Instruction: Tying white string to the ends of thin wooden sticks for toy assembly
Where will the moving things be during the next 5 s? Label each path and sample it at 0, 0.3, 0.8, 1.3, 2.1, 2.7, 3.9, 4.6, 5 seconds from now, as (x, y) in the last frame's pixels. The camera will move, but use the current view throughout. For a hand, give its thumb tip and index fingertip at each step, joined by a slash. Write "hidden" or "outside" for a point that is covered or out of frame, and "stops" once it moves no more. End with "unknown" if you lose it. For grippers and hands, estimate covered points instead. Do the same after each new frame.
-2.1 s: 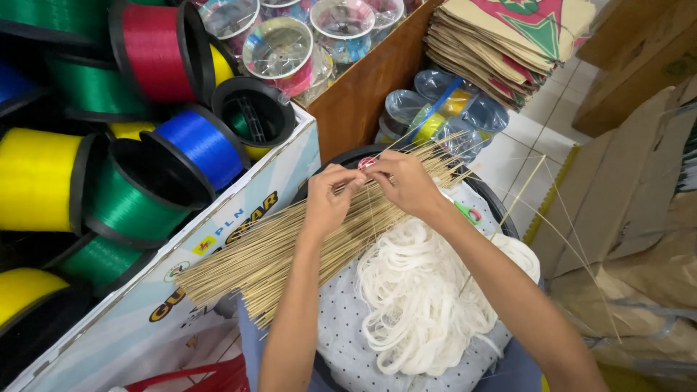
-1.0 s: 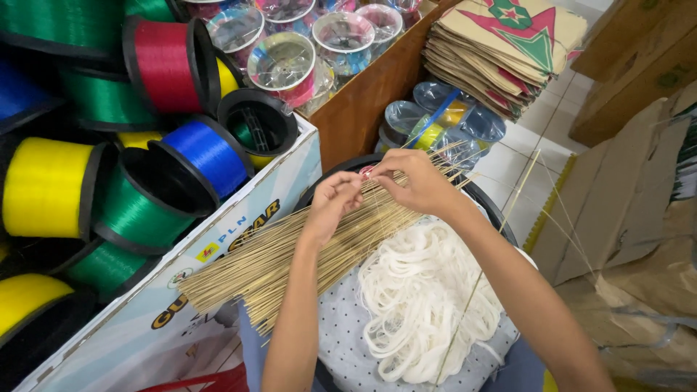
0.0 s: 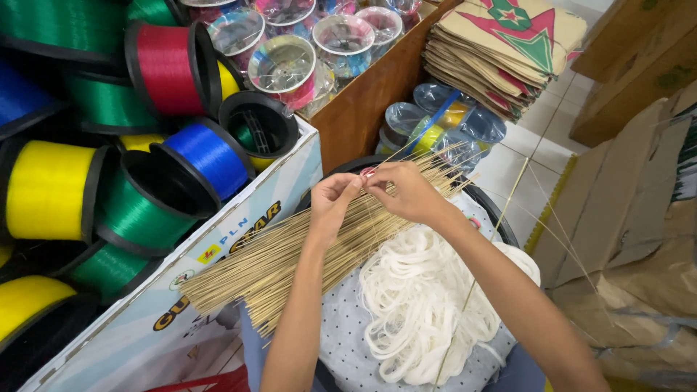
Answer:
left hand: (362, 180)/(365, 176) (359, 179)/(361, 175) (365, 183)/(358, 175) (370, 187)/(364, 177) (372, 186)/(366, 176) (372, 188)/(366, 177) (367, 192)/(350, 176) (375, 196)/(377, 189) (371, 196)/(373, 193)
right hand: (368, 191)/(363, 194) (370, 188)/(366, 190) (371, 186)/(365, 186) (370, 186)/(365, 185) (370, 184)/(363, 183) (372, 185)/(363, 184) (370, 189)/(360, 191) (376, 180)/(367, 178) (377, 183)/(367, 182)

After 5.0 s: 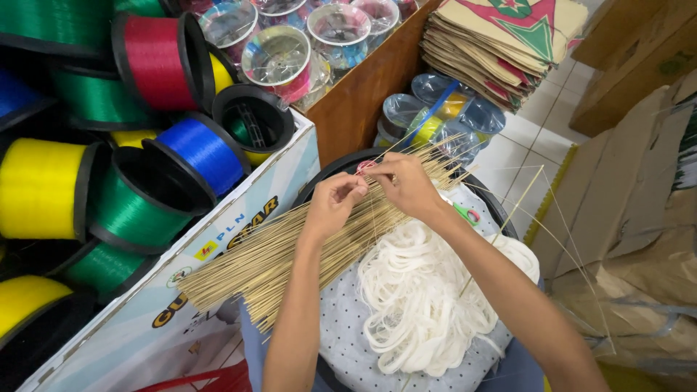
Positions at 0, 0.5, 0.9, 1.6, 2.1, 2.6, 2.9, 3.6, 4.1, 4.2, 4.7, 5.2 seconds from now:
bamboo stick kite frame with string: (497, 235) (496, 234) (496, 235) (463, 226) (445, 218) (446, 218) (446, 215) (453, 215) (459, 215) stops
green-handled scissors: (463, 212) (463, 212) (463, 212) (463, 212) (463, 212) (467, 209) (484, 204) (471, 184) (372, 193) (368, 190) stops
left hand: (368, 190)/(370, 186) (359, 181)/(361, 180) (351, 174)/(354, 173) (325, 165)/(327, 164) (310, 163)/(312, 161) (311, 163)/(313, 161) (311, 163)/(313, 161) (319, 165)/(321, 162) (325, 166)/(327, 163) stops
right hand: (374, 176)/(364, 176) (369, 176)/(354, 166) (368, 179)/(365, 180) (388, 168)/(379, 162) (470, 202)/(465, 199) (468, 226)/(467, 214) (491, 218)/(483, 200) (480, 209)/(474, 174) (393, 213)/(381, 186) (387, 207)/(376, 181) (385, 206)/(372, 184) (386, 206)/(376, 192)

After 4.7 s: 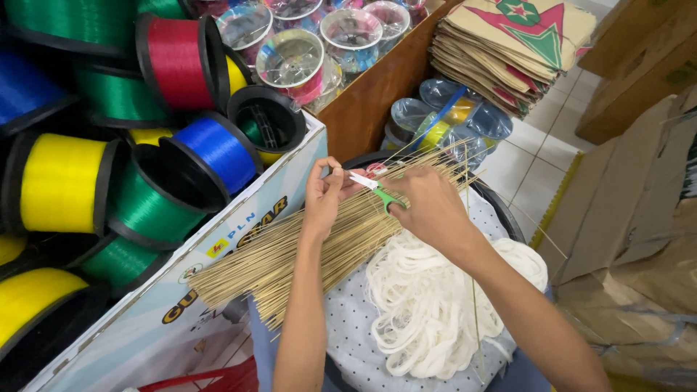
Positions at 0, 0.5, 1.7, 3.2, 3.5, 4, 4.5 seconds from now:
bamboo stick kite frame with string: (468, 218) (470, 219) (461, 213) (477, 152) (447, 116) (421, 88) (407, 76)
green-handled scissors: (378, 189) (380, 190) (497, 209) (486, 223) stops
left hand: (339, 167)/(339, 166) (339, 167)/(339, 166) (340, 172)/(328, 158) (356, 177)/(387, 172) (432, 257)/(431, 214) (419, 252)/(420, 222) (418, 244)/(418, 217)
right hand: (394, 208)/(382, 186) (395, 207)/(386, 193) (496, 230)/(506, 230) (468, 155)/(464, 156) (436, 146)/(434, 143) (430, 146)/(448, 121) (417, 228)/(418, 219)

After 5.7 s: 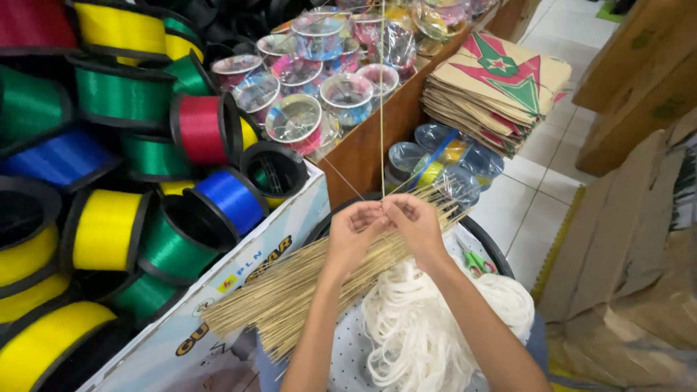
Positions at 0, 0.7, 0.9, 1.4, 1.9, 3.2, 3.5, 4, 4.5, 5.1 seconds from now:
bamboo stick kite frame with string: (382, 82) outside outside outside (288, 7) (280, 12) (280, 12) (280, 12) hidden hidden
left hand: (390, 221)/(382, 203) (342, 128)/(336, 116) (336, 118)/(330, 109) (315, 93)/(310, 88) (309, 84)/(304, 86) (303, 86)/(304, 96) (299, 99)/(303, 105) (324, 139)/(327, 140) (347, 163)/(346, 166) (370, 196)/(371, 193)
right hand: (385, 204)/(382, 202) (337, 113)/(334, 111) (329, 104)/(327, 103) (310, 81)/(307, 83) (306, 82)/(306, 83) (310, 70)/(319, 79) (308, 81)/(317, 88) (328, 124)/(331, 124) (349, 156)/(350, 151) (383, 193)/(381, 188)

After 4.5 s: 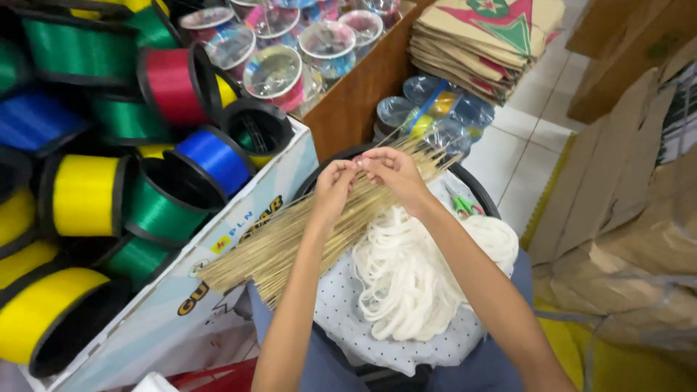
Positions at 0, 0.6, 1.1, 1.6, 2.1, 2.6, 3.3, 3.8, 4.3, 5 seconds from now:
left hand: (357, 166)/(357, 168) (381, 205)/(382, 201) (386, 248)/(386, 241) (392, 264)/(392, 252) (402, 263)/(405, 246) (400, 263)/(403, 248) (401, 264)/(402, 247) (406, 263)/(406, 251) (408, 255)/(408, 253) (413, 257)/(415, 254)
right hand: (361, 161)/(362, 154) (396, 202)/(393, 196) (412, 253)/(407, 239) (425, 245)/(419, 238) (433, 248)/(429, 240) (432, 246)/(431, 240) (431, 246)/(430, 240) (443, 241)/(434, 240) (494, 213)/(484, 216) (491, 211)/(492, 198)

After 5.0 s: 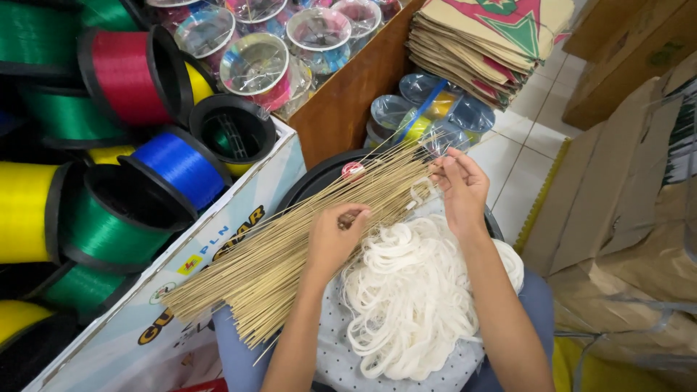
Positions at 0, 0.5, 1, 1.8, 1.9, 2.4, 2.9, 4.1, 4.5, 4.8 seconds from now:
left hand: (369, 216)/(372, 212) (342, 240)/(345, 223) (325, 228)/(340, 219) (312, 216)/(328, 212) (320, 220)/(332, 212) (350, 233)/(355, 215) (351, 229)/(354, 210) (362, 220)/(364, 218) (355, 232)/(360, 230) (350, 235)/(357, 230)
right hand: (447, 161)/(449, 148) (462, 158)/(468, 140) (476, 155)/(482, 140) (464, 161)/(467, 151) (444, 169)/(450, 158) (399, 201)/(402, 191) (390, 205)/(389, 205) (402, 180)/(405, 178) (430, 170)/(432, 160) (454, 164)/(466, 139)

